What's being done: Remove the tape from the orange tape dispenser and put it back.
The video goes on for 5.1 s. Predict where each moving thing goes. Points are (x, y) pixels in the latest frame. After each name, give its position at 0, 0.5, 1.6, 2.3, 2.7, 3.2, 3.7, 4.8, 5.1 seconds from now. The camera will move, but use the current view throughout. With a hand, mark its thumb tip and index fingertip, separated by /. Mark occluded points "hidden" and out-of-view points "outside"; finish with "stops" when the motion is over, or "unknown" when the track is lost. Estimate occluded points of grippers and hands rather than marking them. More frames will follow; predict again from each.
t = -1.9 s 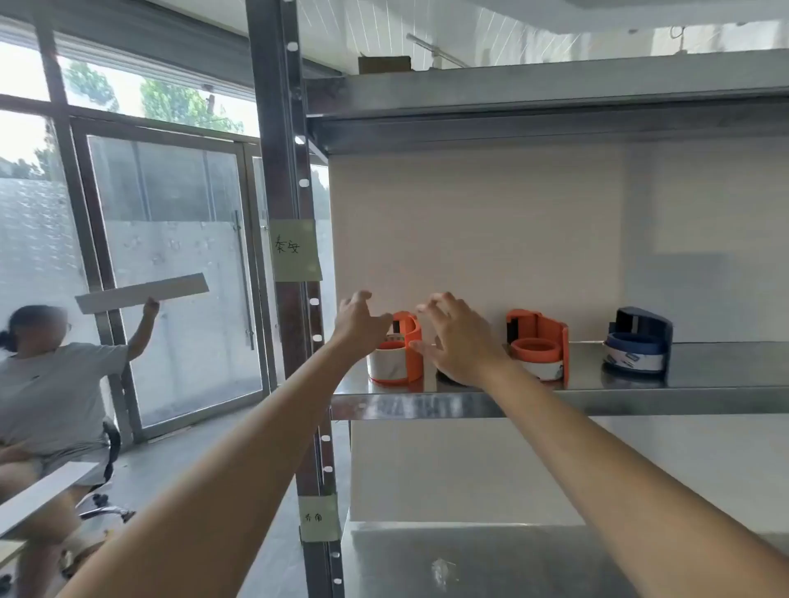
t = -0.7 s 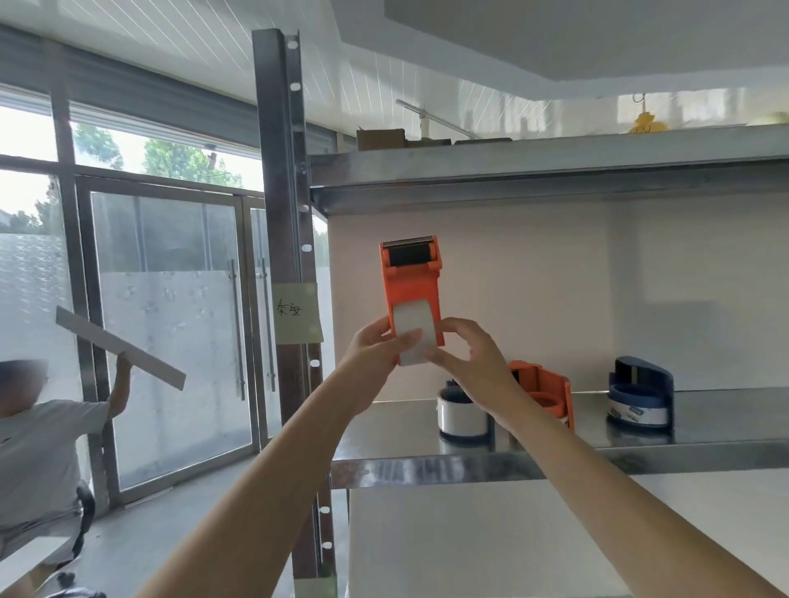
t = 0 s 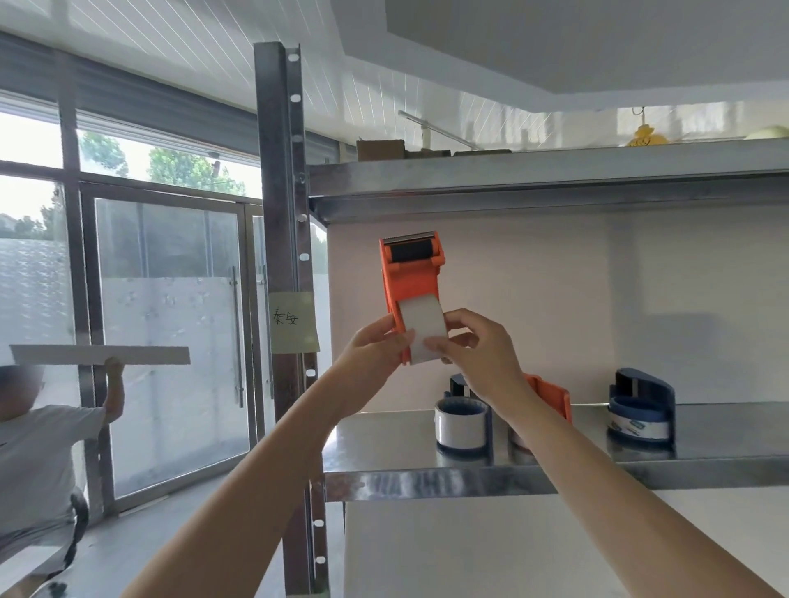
orange tape dispenser: (412, 286) (429, 288) (401, 367) (392, 415) (381, 428) (381, 428) hidden hidden hidden
white tape roll: (424, 328) (459, 319) (496, 315) (495, 351) (507, 326) (691, 277) outside outside outside
left hand: (410, 336)/(424, 320) (418, 329)/(423, 315) (379, 378)/(387, 370) (367, 432)/(377, 412) (422, 349)/(427, 326) (657, 294)/(655, 282) outside outside outside
right hand: (425, 332)/(431, 319) (465, 334)/(467, 321) (498, 325)/(498, 315) (499, 362)/(501, 347) (511, 338)/(511, 323) (693, 297)/(703, 300) outside unknown

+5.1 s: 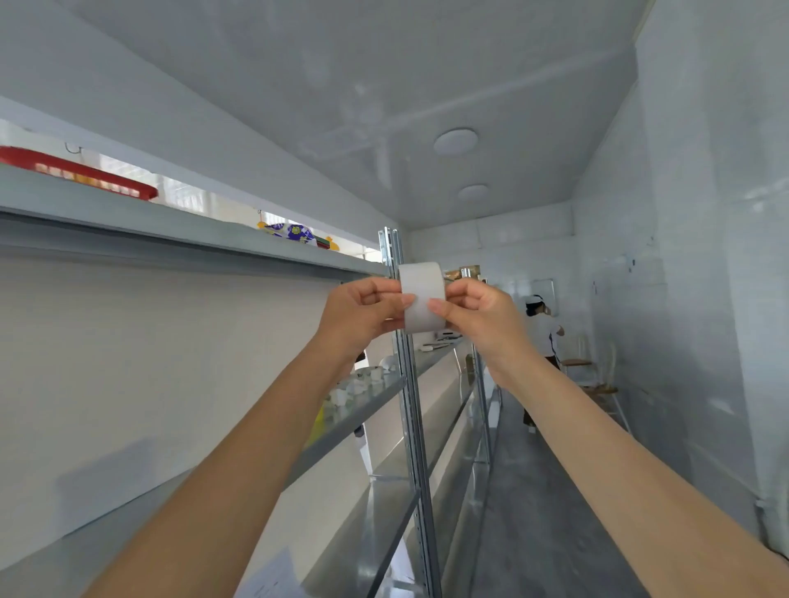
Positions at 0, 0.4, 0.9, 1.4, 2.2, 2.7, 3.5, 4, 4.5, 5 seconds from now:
white tape roll: (422, 297) (440, 314) (443, 309) (392, 324) (372, 329) (362, 342) (374, 345) (380, 366) (380, 373) (380, 373)
clear tape roll with printed core: hidden hidden (378, 371) (378, 371) (378, 371) (373, 370) (396, 316) (405, 313) stops
left hand: (411, 302)/(408, 294) (431, 319)/(427, 313) (435, 313)/(433, 310) (385, 326)/(383, 323) (365, 330)/(364, 328) (356, 343)/(355, 341) (370, 345)/(370, 340) (378, 364)/(380, 362) (379, 349)/(384, 346) (404, 322)/(401, 313)
right hand: (430, 305)/(434, 299) (443, 322)/(448, 319) (442, 315)/(445, 312) (391, 329)/(394, 328) (378, 343)/(375, 339) (373, 374)/(373, 375) (396, 325)/(394, 326) (405, 322)/(403, 323) stops

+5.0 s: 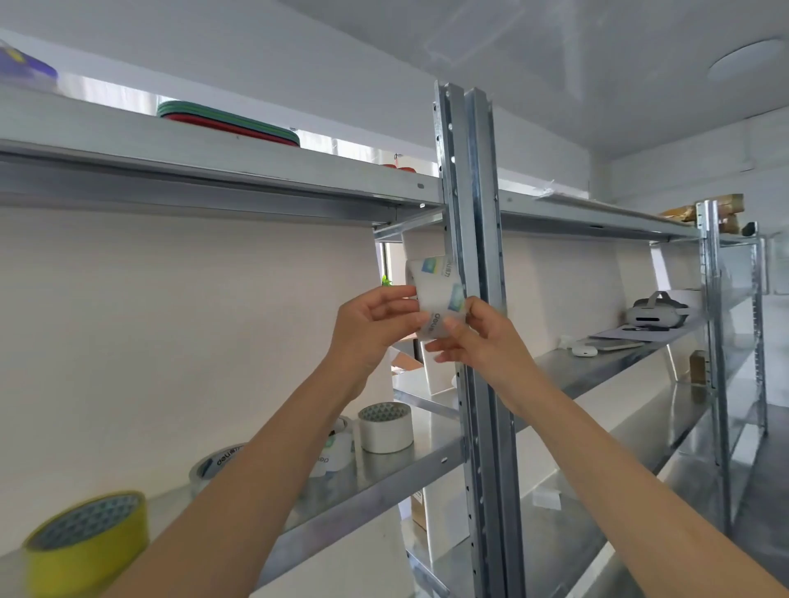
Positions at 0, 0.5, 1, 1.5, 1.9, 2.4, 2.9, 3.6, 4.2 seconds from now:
clear tape roll with printed core: (436, 297) (365, 331) outside hidden hidden hidden hidden hidden hidden
left hand: (422, 319)/(416, 292) (349, 350)/(342, 322) outside unknown
right hand: (442, 319)/(440, 316) (373, 346)/(368, 345) outside unknown

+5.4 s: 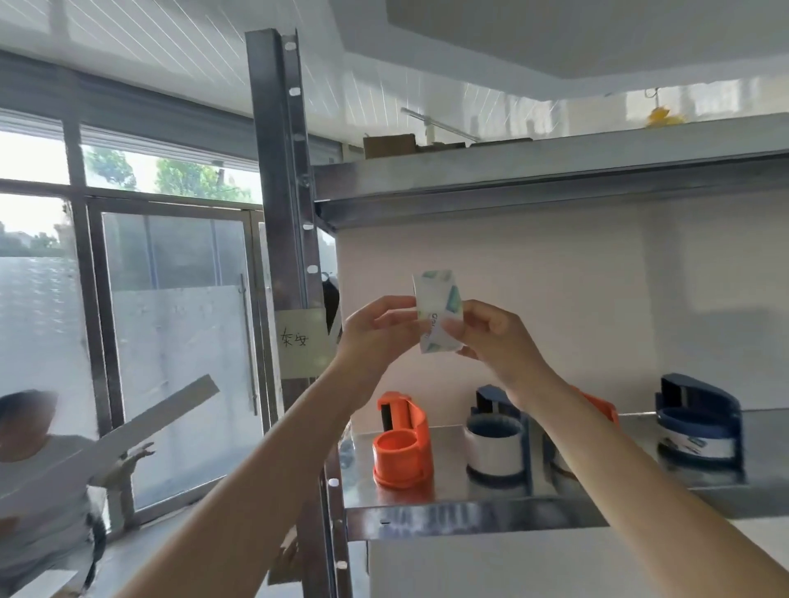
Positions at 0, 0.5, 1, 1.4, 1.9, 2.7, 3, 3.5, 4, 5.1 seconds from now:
orange tape dispenser: (402, 444) (402, 444) (402, 444) (402, 444) (404, 432) (418, 320) (435, 303) (468, 283) (468, 289) (484, 294)
clear tape roll with printed core: (439, 311) (452, 314) (447, 319) (458, 320) (468, 336) (459, 330) (463, 345) (487, 323) (476, 338) (491, 345)
left hand: (430, 327)/(425, 309) (443, 327)/(437, 312) (438, 331)/(432, 319) (424, 447)/(390, 398) (429, 453)/(395, 409) (468, 378)/(434, 284) (472, 387)/(469, 290) (489, 356)/(454, 288) (464, 287)/(496, 306) (535, 351)/(522, 333)
right hand: (439, 317)/(434, 314) (454, 319)/(450, 315) (451, 326)/(446, 319) (463, 328)/(457, 325) (472, 343)/(467, 339) (468, 335)/(461, 330) (461, 350)/(444, 343) (488, 336)/(473, 321) (479, 367)/(480, 332) (504, 299)/(502, 300)

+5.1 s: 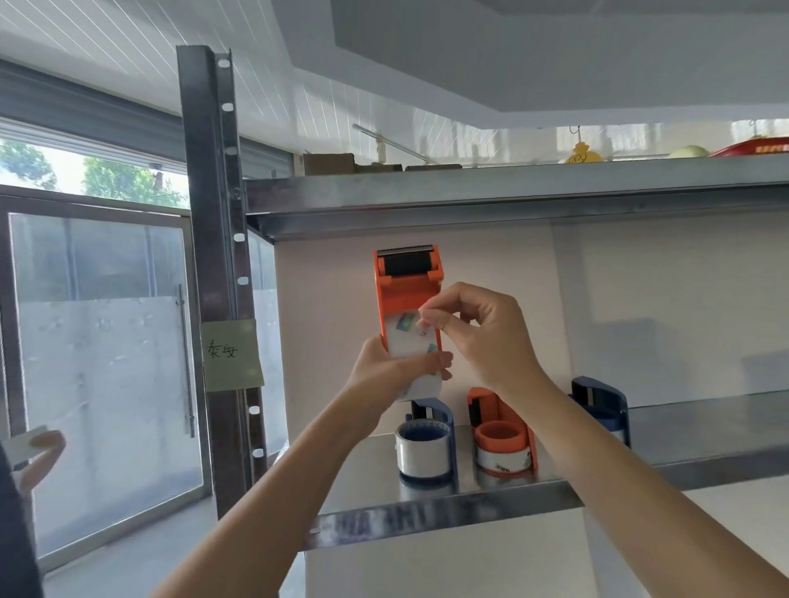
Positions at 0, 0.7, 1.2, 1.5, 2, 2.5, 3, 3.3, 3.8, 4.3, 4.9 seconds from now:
orange tape dispenser: (409, 306) (411, 313) (427, 333) (423, 329) (430, 327) (442, 321) (420, 294) (411, 295) (385, 274) (411, 274) (408, 279)
clear tape roll with printed core: (413, 353) (416, 360) (424, 380) (419, 378) (423, 381) (428, 381) (400, 354) (392, 350) (358, 321) (388, 312) (386, 317)
left hand: (451, 358)/(441, 341) (455, 359)/(447, 363) (454, 369)/(448, 371) (447, 363)/(442, 367) (451, 361)/(444, 364) (461, 361)/(453, 373) (446, 337)/(428, 338) (404, 316)/(421, 318) (319, 278)/(336, 322) (339, 276)/(386, 306) (354, 328)/(362, 313)
right hand: (423, 310)/(420, 311) (423, 284)/(419, 282) (447, 205)/(448, 199) (457, 199)/(457, 194) (480, 189)/(480, 183) (482, 206)/(482, 205) (446, 262)/(442, 262) (434, 260)/(423, 272) (416, 292)/(391, 247) (440, 288)/(428, 248) (452, 287)/(426, 254)

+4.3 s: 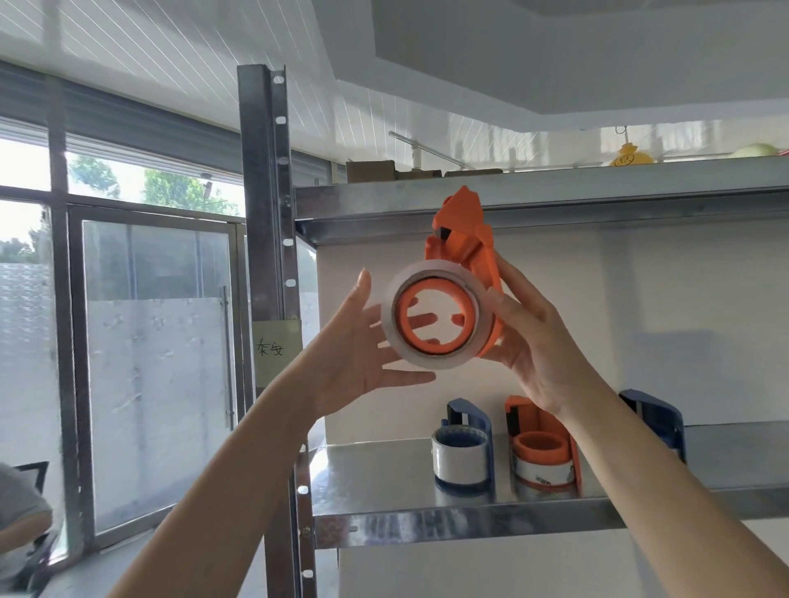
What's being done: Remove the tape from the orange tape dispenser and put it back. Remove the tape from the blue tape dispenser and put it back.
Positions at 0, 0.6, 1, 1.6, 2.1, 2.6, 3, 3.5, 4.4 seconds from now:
orange tape dispenser: (456, 277) (453, 283) (421, 318) (395, 403) (387, 445) stops
clear tape roll with printed core: (435, 314) (434, 321) (405, 348) (381, 420) (375, 456) (368, 463) stops
blue tape dispenser: (464, 446) (464, 446) (464, 446) (464, 446) (464, 446) (464, 446) (464, 446) (464, 446) (487, 437)
white tape roll: (460, 459) (460, 459) (460, 459) (460, 459) (460, 459) (460, 459) (460, 459) (460, 459) (480, 447)
left hand: (384, 279)/(427, 310) (397, 329)/(403, 316) (368, 350)/(380, 347) (352, 412)/(368, 403) (346, 449)/(368, 451) (344, 445)/(364, 457) (353, 412)/(335, 414) (477, 435)/(439, 396) (478, 465)/(462, 440)
right hand: (484, 292)/(471, 252) (497, 291)/(468, 258) (452, 326)/(434, 297) (422, 392)/(399, 398) (412, 417)/(384, 444) (403, 417)/(379, 446) (406, 416)/(390, 436) (472, 413)/(482, 391) (505, 439)/(493, 409)

